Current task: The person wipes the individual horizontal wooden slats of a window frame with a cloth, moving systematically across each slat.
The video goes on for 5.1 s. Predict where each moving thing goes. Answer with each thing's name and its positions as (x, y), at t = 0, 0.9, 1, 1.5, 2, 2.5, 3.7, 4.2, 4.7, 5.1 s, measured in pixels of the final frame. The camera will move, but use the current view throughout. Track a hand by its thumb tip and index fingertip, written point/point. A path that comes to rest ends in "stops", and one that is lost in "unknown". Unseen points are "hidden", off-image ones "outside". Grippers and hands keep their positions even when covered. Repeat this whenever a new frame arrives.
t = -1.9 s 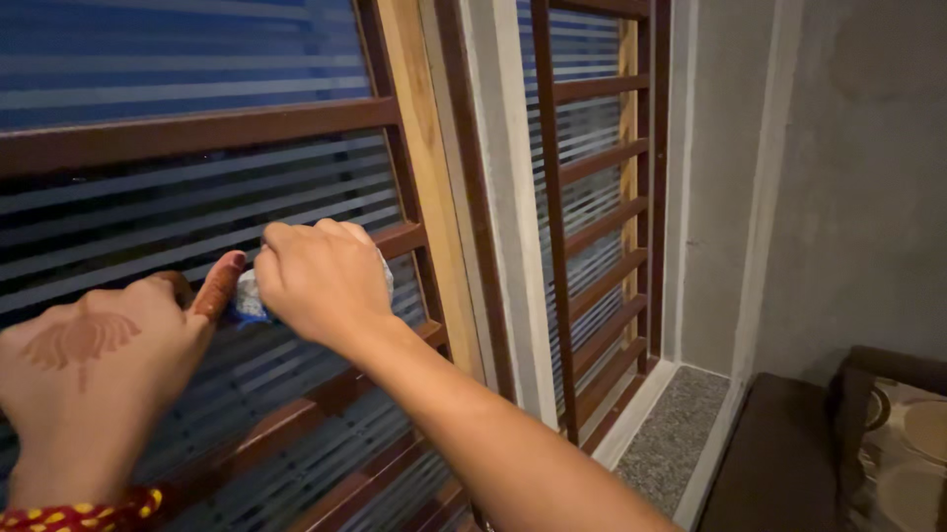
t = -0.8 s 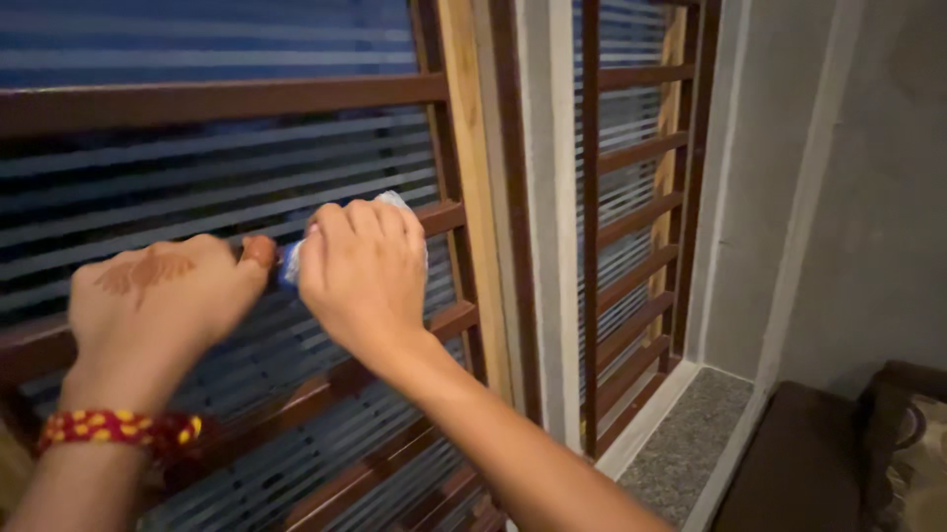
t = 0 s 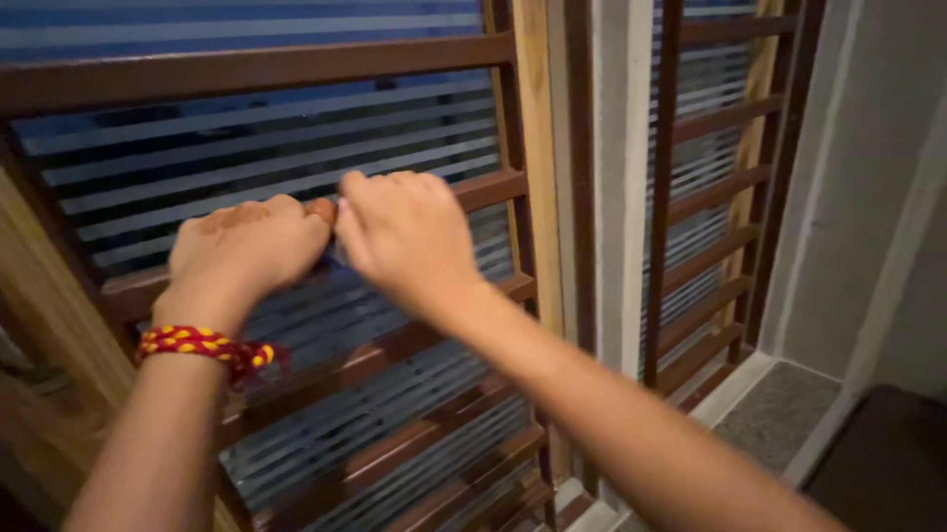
blue and white patterned cloth: (370, 239) (317, 206) (293, 208) (366, 233) (307, 256) (224, 302) (353, 232) (364, 251) (392, 233) (373, 236)
left hand: (323, 196)/(290, 224) (307, 155)/(265, 154) (274, 160)/(215, 129) (384, 199)/(371, 138) (318, 208)/(300, 231) (293, 237)/(270, 247) (431, 165)/(389, 210) (435, 185)/(409, 202) (438, 180)/(419, 204) (422, 170)/(398, 204)
right hand: (342, 208)/(355, 201) (332, 158)/(302, 140) (400, 120)/(376, 112) (475, 155)/(487, 163) (489, 163)/(476, 168) (489, 164)/(476, 169) (487, 163)/(475, 170) stops

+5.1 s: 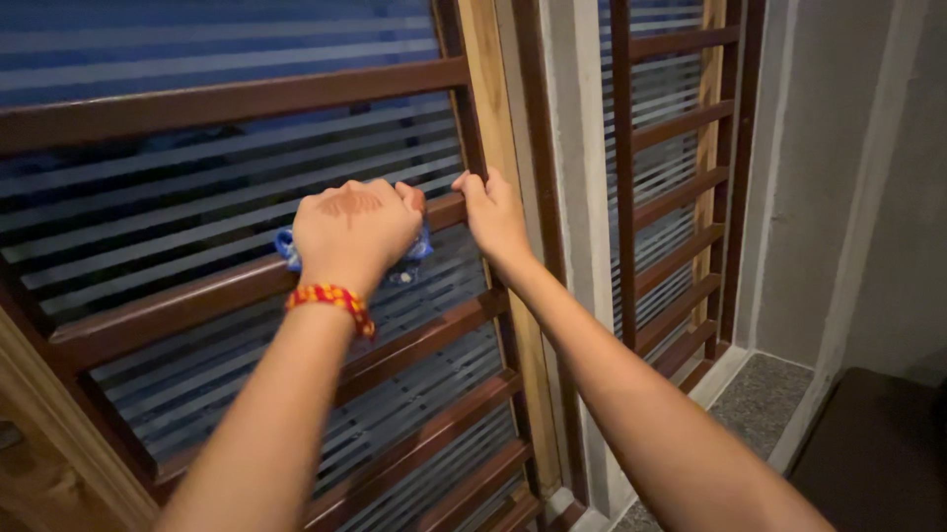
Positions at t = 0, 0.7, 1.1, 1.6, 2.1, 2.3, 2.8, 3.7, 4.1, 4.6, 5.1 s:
blue and white patterned cloth: (363, 248) (359, 251) (365, 248) (350, 247) (362, 255) (376, 248) (350, 248) (361, 256) (342, 244) (362, 245) (339, 241)
left hand: (406, 183)/(384, 216) (396, 194)/(381, 222) (405, 185)/(382, 207) (417, 220)/(400, 204) (409, 192)/(379, 219) (420, 185)/(382, 204) (416, 206)/(394, 214) (413, 193)/(366, 227) (383, 256)/(360, 236) (400, 274)/(373, 269) (375, 219)/(374, 216)

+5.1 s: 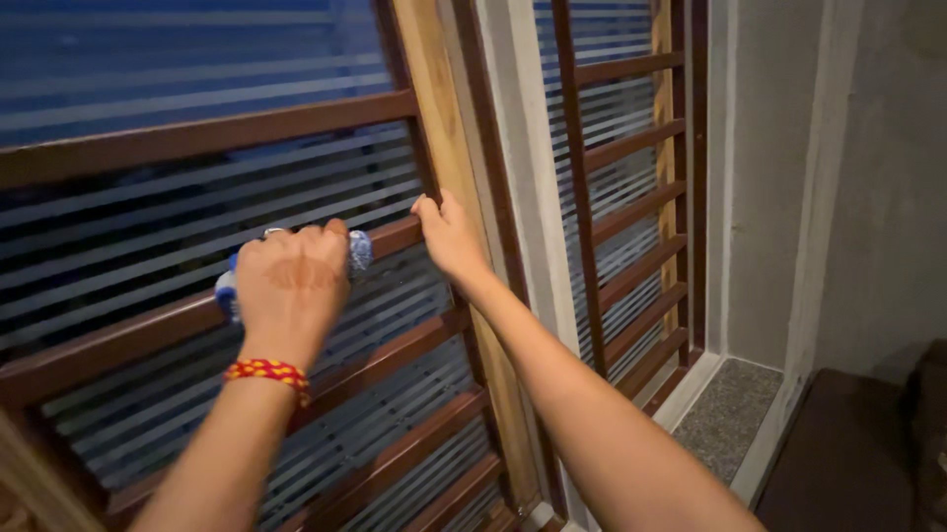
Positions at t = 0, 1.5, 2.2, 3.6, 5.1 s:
blue and white patterned cloth: (291, 270) (301, 271) (316, 189) (387, 227) (400, 225)
left hand: (326, 248)/(326, 245) (330, 277)/(317, 265) (319, 148)/(328, 164) (264, 252)/(247, 294) (259, 263)/(261, 289)
right hand: (422, 200)/(414, 207) (424, 206)/(415, 215) (354, 210)/(360, 183) (375, 235)/(380, 215) (399, 224)/(393, 190)

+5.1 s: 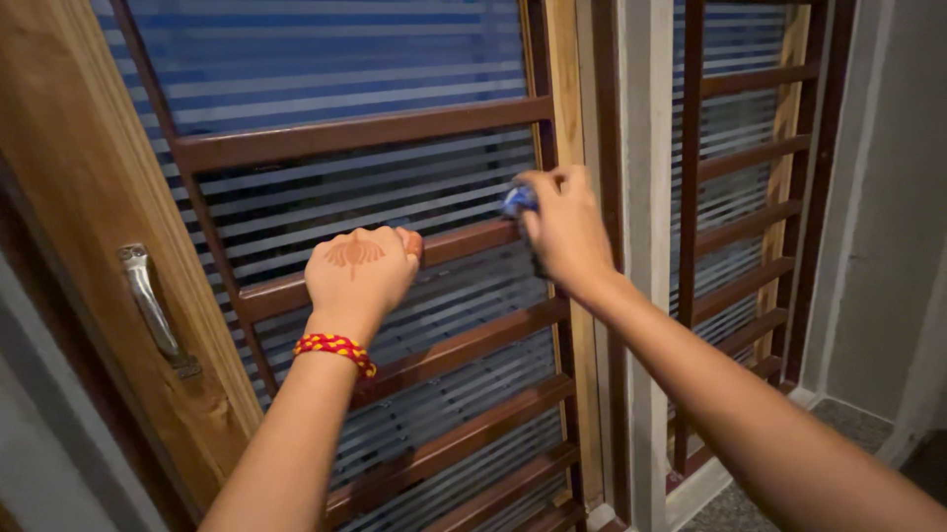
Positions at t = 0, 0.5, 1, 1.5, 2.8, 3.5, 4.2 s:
blue and white patterned cloth: (527, 214) (447, 240) (492, 219) (462, 223) (502, 223) (498, 226) (467, 238)
right hand: (527, 214)/(525, 182) (460, 243)/(448, 219) (490, 222)/(477, 196) (423, 229)/(413, 214) (511, 199)/(497, 193) (474, 238)/(499, 214) (439, 235)/(454, 222)

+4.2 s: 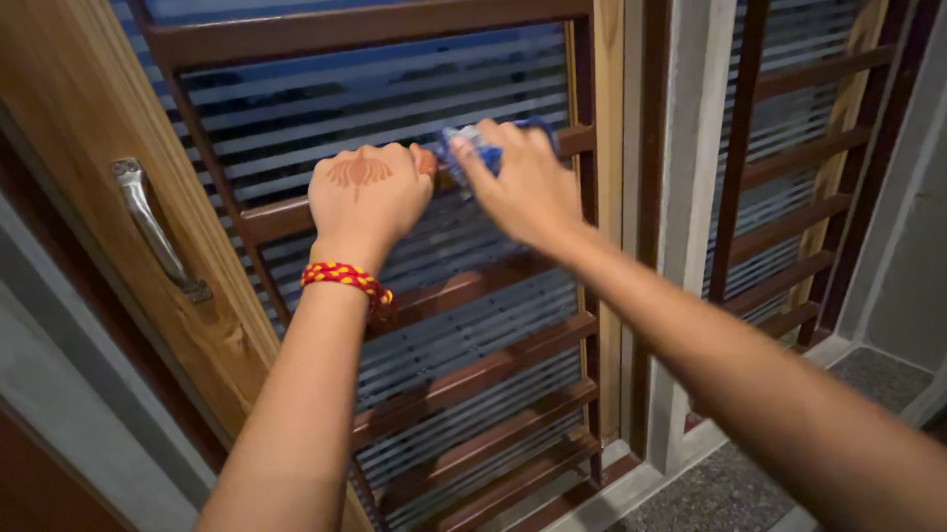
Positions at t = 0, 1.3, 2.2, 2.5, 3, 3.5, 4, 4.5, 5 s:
blue and white patterned cloth: (488, 152) (538, 131) (549, 140) (502, 153) (529, 134) (463, 152) (491, 92) (389, 126) (411, 164)
left hand: (418, 148)/(399, 183) (394, 151)/(364, 180) (393, 155)/(365, 185) (386, 152)/(365, 180) (390, 154)/(363, 185) (391, 153)/(364, 179) (413, 137)/(377, 163) (391, 90)/(337, 62) (413, 149)/(380, 103)
right hand: (458, 147)/(475, 135) (515, 125)/(528, 136) (532, 138)/(545, 128) (470, 151)/(500, 132) (500, 141)/(518, 145) (402, 144)/(428, 144) (495, 46)/(498, 49) (528, 60)/(567, 44) (557, 122)/(568, 114)

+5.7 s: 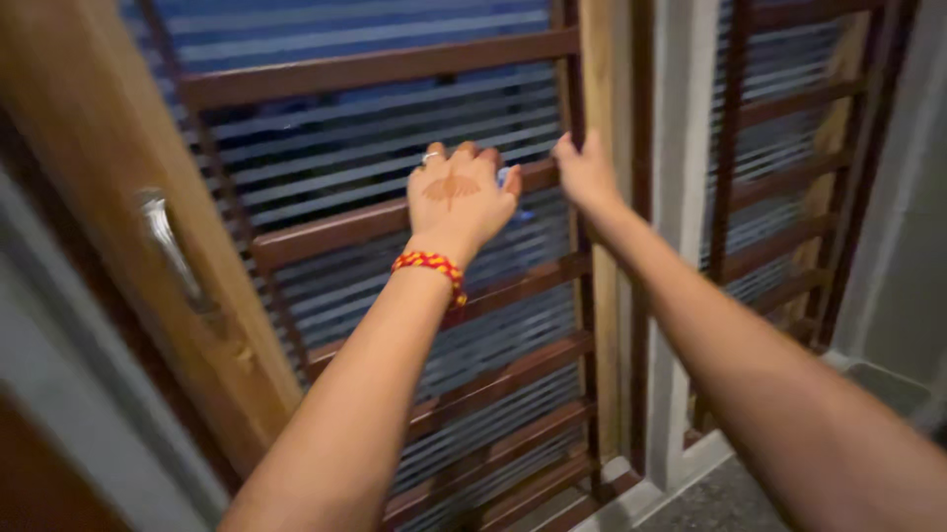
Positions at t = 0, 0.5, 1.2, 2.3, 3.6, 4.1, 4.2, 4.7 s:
blue and white patterned cloth: (488, 182) (356, 215) (417, 180) (429, 182) (443, 177) (445, 176) (452, 175) (455, 172)
left hand: (515, 173)/(490, 168) (373, 185)/(346, 201) (494, 163)/(480, 166) (502, 141)/(468, 167) (485, 184)/(476, 164) (494, 183)/(477, 169) (510, 182)/(481, 163) (502, 187)/(487, 169)
right hand: (562, 135)/(568, 140) (551, 143)/(547, 156) (560, 129)/(544, 148) stops

